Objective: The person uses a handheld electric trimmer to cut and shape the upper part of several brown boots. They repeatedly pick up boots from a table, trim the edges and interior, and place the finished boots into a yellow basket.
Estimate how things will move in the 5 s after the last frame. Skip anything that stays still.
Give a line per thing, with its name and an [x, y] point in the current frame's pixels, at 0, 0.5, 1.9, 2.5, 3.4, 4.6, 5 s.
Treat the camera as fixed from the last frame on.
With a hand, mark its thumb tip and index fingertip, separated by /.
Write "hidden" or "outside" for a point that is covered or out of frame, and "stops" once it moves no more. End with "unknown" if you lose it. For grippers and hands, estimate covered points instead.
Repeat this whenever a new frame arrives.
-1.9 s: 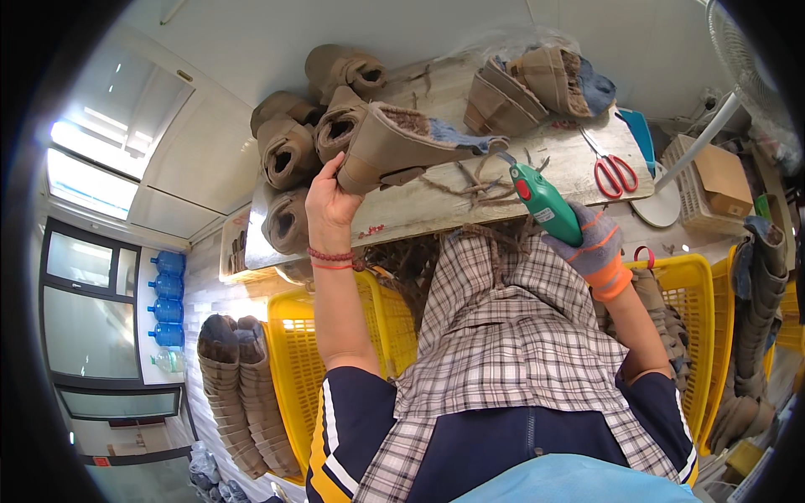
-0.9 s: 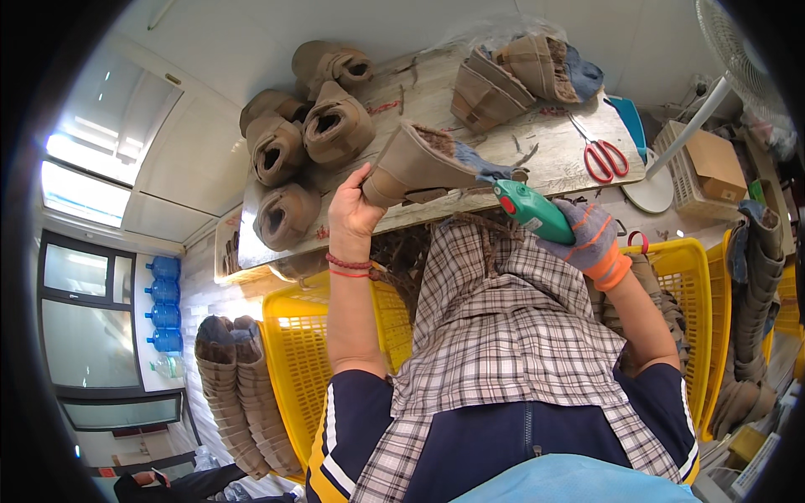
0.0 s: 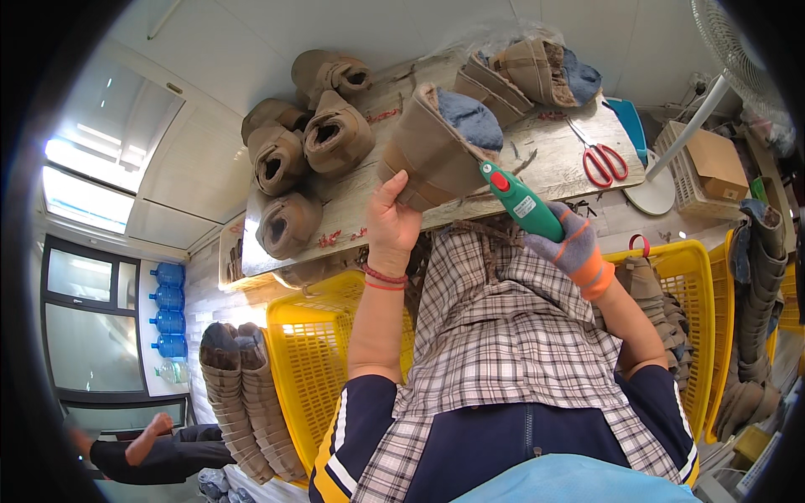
green electric trimmer: [519, 202] [526, 183] [565, 197] [545, 207] [537, 212] [556, 207] [566, 205]
brown boot upper: [436, 147] [441, 138] [429, 221] [446, 247] [291, 129] [334, 132] [334, 132]
left hand: [400, 175]/[405, 146] [448, 200]/[450, 184] [358, 235]/[369, 224] [443, 283]/[438, 267] [325, 163]/[315, 159] [319, 145]/[311, 140] [474, 113]/[464, 118]
right hand: [524, 243]/[535, 210] [526, 221]/[538, 198] [560, 228]/[570, 217] [543, 234]/[556, 224] [538, 239]/[548, 226] [555, 233]/[564, 224] [562, 230]/[573, 223]

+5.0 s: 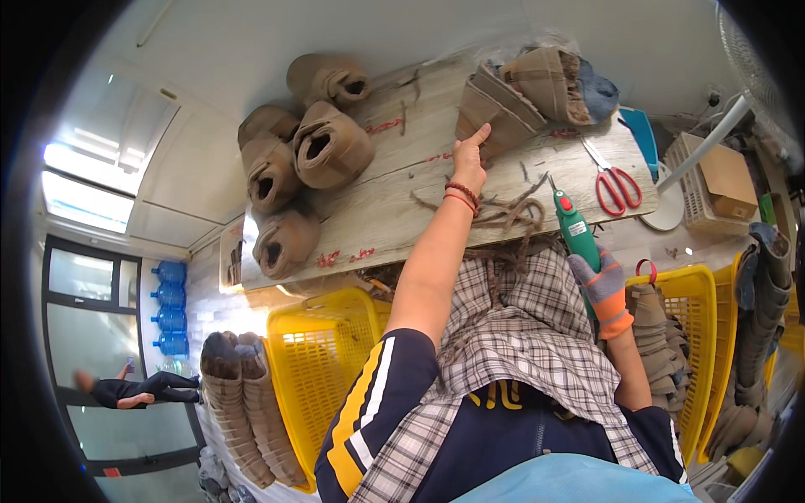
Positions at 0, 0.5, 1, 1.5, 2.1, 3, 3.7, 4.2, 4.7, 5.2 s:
green electric trimmer: [576, 231] [584, 208] [550, 237] [549, 249] [540, 239] [550, 208] [597, 210] [577, 230] [565, 234] [559, 235]
brown boot upper: [492, 114] [439, 118] [418, 194] [438, 202] [444, 184] [462, 153] [458, 207] [429, 226] [402, 246] [378, 237]
left hand: [485, 128]/[473, 131] [422, 123]/[413, 112] [353, 192]/[369, 182] [379, 194]/[401, 187] [410, 207]/[411, 174] [467, 240]/[472, 224] [383, 237]/[395, 222] [347, 257]/[364, 265] [383, 277]/[375, 266] [391, 278]/[384, 268]
right hand: [571, 258]/[582, 249] [579, 239]/[590, 228] [557, 271]/[575, 230] [553, 281]/[573, 239] [541, 279]/[556, 235] [549, 248]/[558, 223] [592, 244]/[595, 231] [573, 266]/[582, 245] [563, 266]/[572, 246] [558, 267]/[568, 246]

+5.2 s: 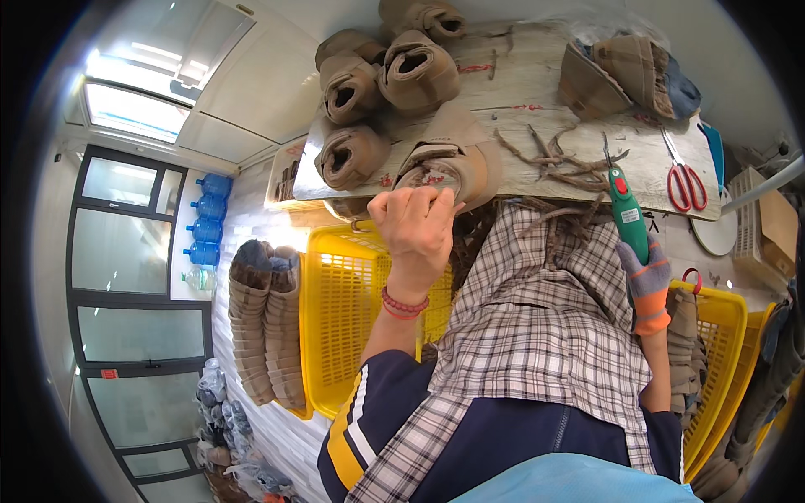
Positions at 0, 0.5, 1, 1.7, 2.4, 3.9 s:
green electric trimmer: [628, 215] [621, 216] [623, 218] [656, 215] [692, 199] [630, 215]
brown boot upper: [450, 161] [430, 160] [426, 62] [418, 64] stops
brown boot upper: [589, 84] [589, 84] [589, 84] [589, 84] [546, 80] [566, 131]
left hand: [455, 207]/[451, 194] [425, 210]/[413, 201] [426, 65]/[412, 27] [469, 68]/[462, 62] [495, 69]/[500, 65] [507, 123]/[522, 107]
right hand: [620, 247]/[633, 230] [614, 245]/[627, 230] [615, 245]/[628, 229] [645, 240]/[654, 230] [675, 228]/[692, 212] [620, 252]/[647, 214]

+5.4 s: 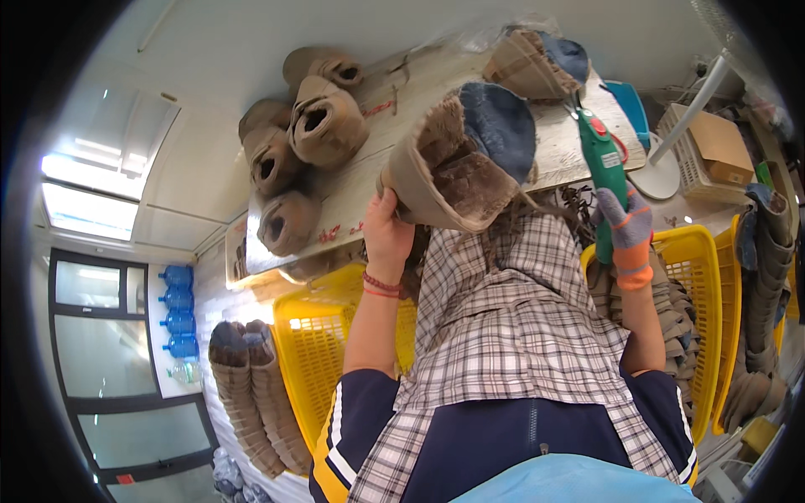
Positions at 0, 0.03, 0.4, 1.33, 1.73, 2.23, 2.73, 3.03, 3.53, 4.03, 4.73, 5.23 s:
green electric trimmer: [605, 158] [604, 163] [593, 186] [536, 155] [545, 166] [548, 166] [553, 164] [560, 164] [568, 168] [597, 175] [601, 181] [580, 163]
brown boot upper: [459, 156] [457, 160] [436, 176] [379, 188] [284, 154] [325, 111] [310, 111] [303, 118] [337, 173] [346, 174] stops
brown boot upper: [526, 65] [526, 65] [526, 65] [526, 65] [526, 65] [526, 65] [526, 65] [526, 65] [526, 65] [526, 65] [529, 67] [428, 70]
brown boot upper: hidden hidden hidden hidden hidden hidden hidden hidden hidden hidden [561, 57] [502, 89]
bunch of brown trimmed strips: [478, 168] [478, 168] [478, 168] [478, 168] [478, 168] [478, 168] [478, 168] [478, 168] [478, 168] [511, 171] [523, 243] [523, 243]
left hand: [391, 195]/[402, 173] [382, 194]/[395, 176] [358, 198]/[373, 199] [413, 238]/[406, 225] [342, 222]/[329, 222] [331, 95]/[297, 53] [336, 138]/[321, 96] [334, 137]/[306, 89] [416, 201]/[408, 171] [518, 177]/[500, 139] [500, 71]/[495, 71] [416, 82]/[412, 71]
right hand: [602, 190]/[601, 189] [604, 195]/[603, 194] [587, 223]/[594, 203] [532, 172]/[550, 156] [538, 185]/[554, 166] [544, 187]/[558, 168] [549, 185]/[559, 167] [558, 186]/[567, 168] [565, 190]/[575, 174] [591, 198]/[600, 183] [595, 207]/[608, 188] [577, 193]/[590, 168]

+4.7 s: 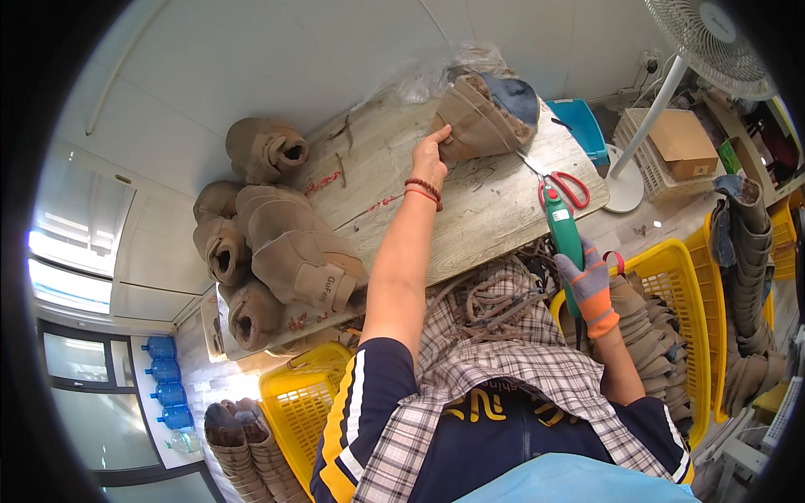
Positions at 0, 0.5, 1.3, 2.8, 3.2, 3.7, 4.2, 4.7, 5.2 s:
green electric trimmer: [562, 230] [539, 219] [504, 271] [496, 281] [490, 268] [497, 249] [518, 233] [564, 222] [564, 251]
brown boot upper: [477, 119] [372, 152] [356, 246] [395, 247] [397, 238] [401, 220] [432, 214] [425, 267] [404, 276]
brown boot upper: [509, 107] [445, 179] stops
left hand: [449, 127]/[443, 126] [363, 161]/[357, 148] [292, 247]/[309, 232] [335, 250]/[353, 226] [362, 259]/[371, 230] [427, 271]/[424, 253] [448, 286]/[447, 266] [374, 298]/[376, 274] [322, 296]/[342, 305]
right hand: [558, 260]/[570, 235] [538, 252]/[550, 221] [515, 299]/[528, 263] [503, 319]/[515, 275] [499, 314]/[509, 272] [501, 294]/[514, 259] [518, 272]/[525, 251] [560, 260]/[563, 246] [566, 286]/[569, 278]

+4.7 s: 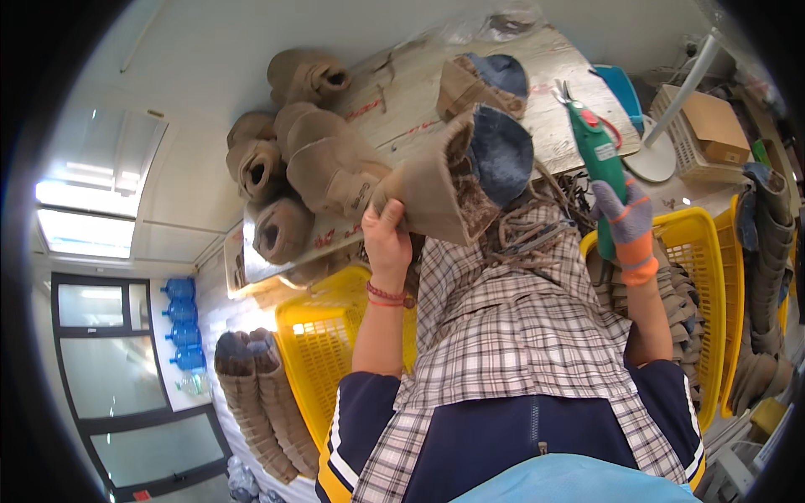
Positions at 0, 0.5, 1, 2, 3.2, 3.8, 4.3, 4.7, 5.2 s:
green electric trimmer: [597, 151] [597, 180] [574, 198] [596, 192] [599, 172] [539, 184] [535, 201] [529, 198] [521, 181]
brown boot upper: [457, 174] [434, 186] [442, 211] [372, 96] stops
brown boot upper: [483, 86] [483, 86] [483, 86] [483, 86] [456, 124] [393, 149] [418, 158] [433, 156] [425, 120]
left hand: [401, 205]/[405, 183] [346, 205]/[367, 215] [364, 204]/[383, 193] [433, 107]/[430, 107] [446, 132]/[442, 145] [337, 153]/[350, 143] [360, 158]/[373, 150] [378, 157]/[395, 143] [409, 172]/[401, 139]
right hand: [593, 186]/[596, 177] [597, 215]/[600, 210] [574, 236]/[582, 211] [591, 226]/[597, 213] [597, 202]/[603, 193] [550, 214]/[562, 175] [546, 229]/[558, 186] [537, 228]/[551, 185] [524, 225]/[541, 179]

